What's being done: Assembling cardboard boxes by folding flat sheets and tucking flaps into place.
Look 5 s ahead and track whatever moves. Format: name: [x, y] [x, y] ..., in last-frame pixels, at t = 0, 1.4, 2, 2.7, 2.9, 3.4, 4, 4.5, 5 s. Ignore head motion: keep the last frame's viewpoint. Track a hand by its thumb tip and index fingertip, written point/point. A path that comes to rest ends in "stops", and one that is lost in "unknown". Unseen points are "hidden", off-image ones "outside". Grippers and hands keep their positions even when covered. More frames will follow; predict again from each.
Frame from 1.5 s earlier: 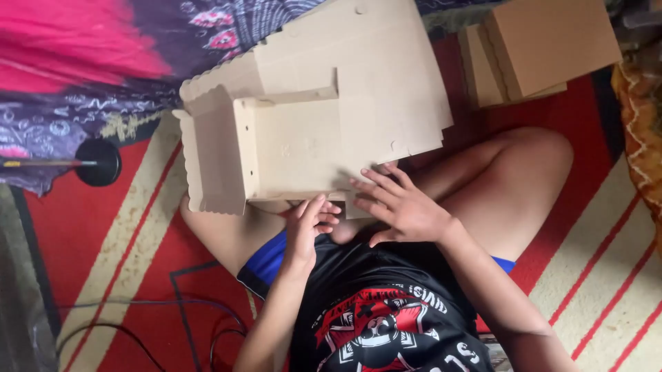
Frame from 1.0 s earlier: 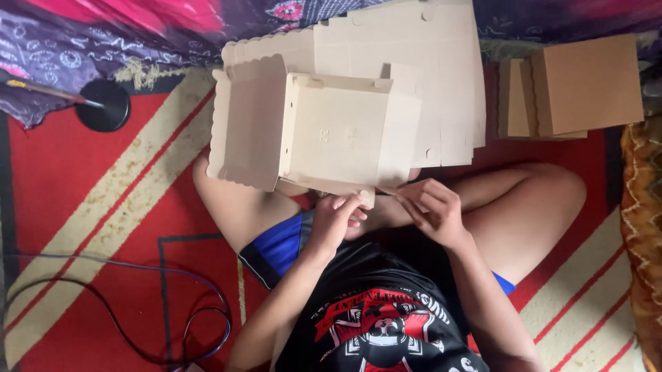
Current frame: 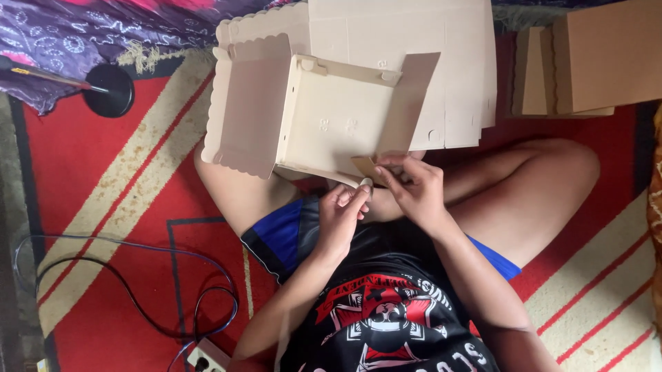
cardboard box with scalloped lid: [312, 112] [311, 115] [310, 115] [307, 116] [307, 115] [302, 117] [303, 122] [303, 126] [298, 117]
left hand: [370, 189]/[367, 195] [369, 186]/[368, 196] [371, 189]/[369, 196] [373, 185]/[377, 186] [375, 181]/[379, 180] [374, 182]/[380, 180] [371, 180]/[371, 177] [373, 177]/[377, 177] [364, 167]/[370, 161]
right hand: [374, 168]/[376, 161] [373, 183]/[378, 159] [372, 181]/[370, 161] [380, 175]/[368, 152] [382, 175]/[370, 153] [381, 174]/[367, 148] [384, 173]/[370, 156] [385, 174]/[385, 162] [417, 143]/[412, 123]

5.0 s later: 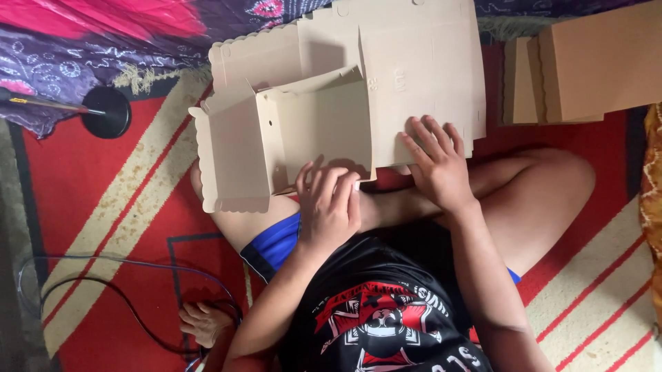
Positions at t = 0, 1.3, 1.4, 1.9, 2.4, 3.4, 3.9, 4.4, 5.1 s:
cardboard box with scalloped lid: [288, 136] [333, 191] [333, 192] [323, 206] [332, 178] [330, 127] [333, 123] [330, 120] [332, 115]
left hand: [354, 183]/[359, 176] [399, 239]/[403, 249] [394, 242]/[399, 250] [407, 257]/[398, 269] [400, 295]/[397, 290] [400, 206]/[389, 210] [374, 228]/[367, 240] [356, 232]/[352, 240] [339, 235]/[336, 246]
right hand: [407, 153]/[402, 135] [426, 160]/[433, 132] [428, 159]/[434, 134] [415, 169]/[409, 150] [474, 202]/[460, 160] [379, 182]/[381, 161] [385, 171]/[380, 161] [385, 164]/[373, 158] [385, 162]/[391, 185]

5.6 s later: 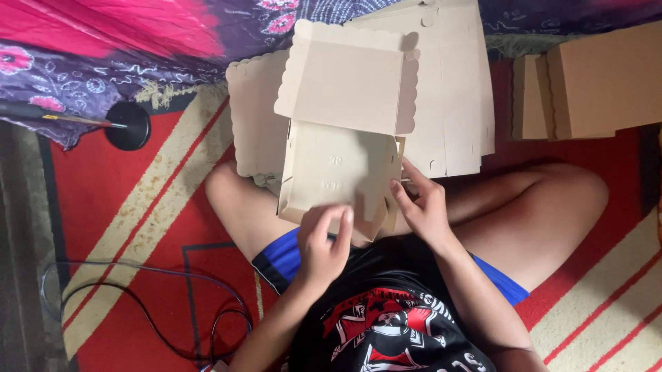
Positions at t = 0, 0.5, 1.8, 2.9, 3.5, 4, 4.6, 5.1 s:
cardboard box with scalloped lid: [343, 136] [341, 132] [343, 136] [370, 128] [369, 131] [369, 136] [364, 145] [368, 143]
left hand: [350, 213]/[350, 212] [389, 137]/[386, 133] [382, 160]/[394, 143] [373, 263]/[363, 247] [329, 270]/[329, 264] [357, 271]/[357, 266] [430, 236]/[410, 231] [396, 225]/[393, 225]
right hand: [392, 188]/[398, 163] [399, 173]/[398, 140] [391, 141]/[394, 144] [419, 123]/[431, 133] [423, 121]/[432, 135] [420, 134]/[426, 145] [424, 217]/[427, 198] [413, 215]/[416, 206]

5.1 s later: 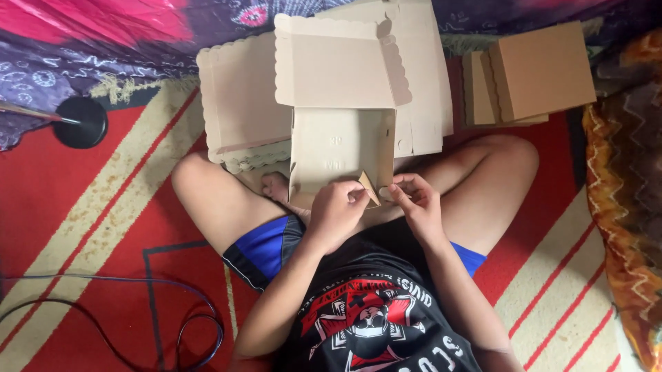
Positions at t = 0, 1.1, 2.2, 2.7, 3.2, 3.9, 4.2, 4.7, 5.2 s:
left hand: [372, 192]/[369, 196] [377, 189]/[376, 192] [382, 190]/[377, 194] [378, 198]/[380, 194] [380, 195]/[375, 199] [378, 196]/[378, 196] [377, 194]/[374, 195] [377, 193]/[377, 191] [379, 191]/[378, 186]
right hand: [387, 186]/[389, 179] [381, 196]/[394, 173] [381, 196]/[394, 177] [384, 197]/[395, 177] [379, 197]/[391, 188] [381, 198]/[390, 191] [383, 199]/[391, 193] [383, 193]/[385, 190] [377, 199]/[384, 179]

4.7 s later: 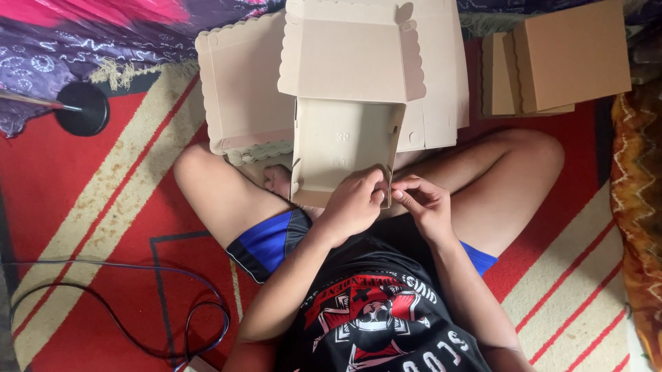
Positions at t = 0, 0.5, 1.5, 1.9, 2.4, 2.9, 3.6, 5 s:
cardboard box with scalloped lid: [350, 109] [350, 107] [352, 109] [355, 111] [354, 119] [347, 127] [337, 82] [335, 104]
left hand: [383, 191]/[383, 188] [385, 190]/[385, 184] [388, 206]/[378, 198] [365, 204]/[369, 190] [353, 211]/[356, 197] [327, 222]/[335, 209] [284, 186]/[304, 172] [297, 182]/[293, 175]
right hand: [390, 191]/[392, 187] [383, 195]/[392, 174] [381, 199]/[387, 179] [384, 198]/[382, 181] [387, 192]/[385, 174] [391, 195]/[388, 184] [383, 192]/[380, 179] [353, 160]/[360, 159]

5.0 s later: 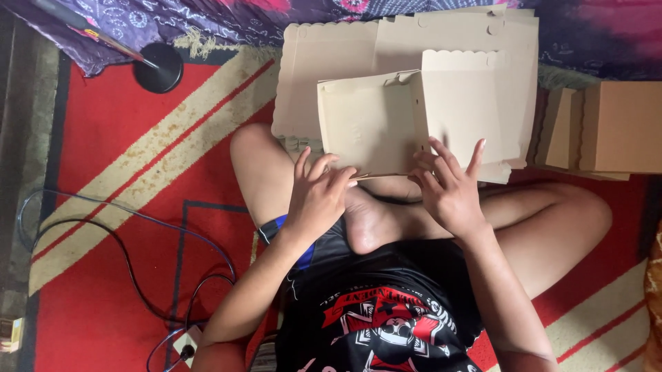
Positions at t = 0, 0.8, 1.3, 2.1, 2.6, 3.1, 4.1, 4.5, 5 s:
cardboard box with scalloped lid: [410, 118] [412, 124] [410, 121] [404, 122] [414, 135] [411, 137] [413, 132] [412, 126] [388, 109]
left hand: [355, 181]/[354, 173] [333, 161]/[333, 157] [412, 213]/[412, 202] [418, 169]/[422, 188] [437, 192]/[436, 196] [417, 178]/[436, 203] [410, 171]/[428, 197] [402, 165]/[419, 183] [379, 152]/[396, 159]
right hand: [410, 174]/[417, 174] [447, 190]/[443, 180] [444, 189]/[439, 181] [419, 218]/[414, 214] [443, 196]/[440, 204] [476, 202]/[454, 208] [477, 195]/[476, 199] [477, 192]/[465, 202] [476, 190]/[499, 171]

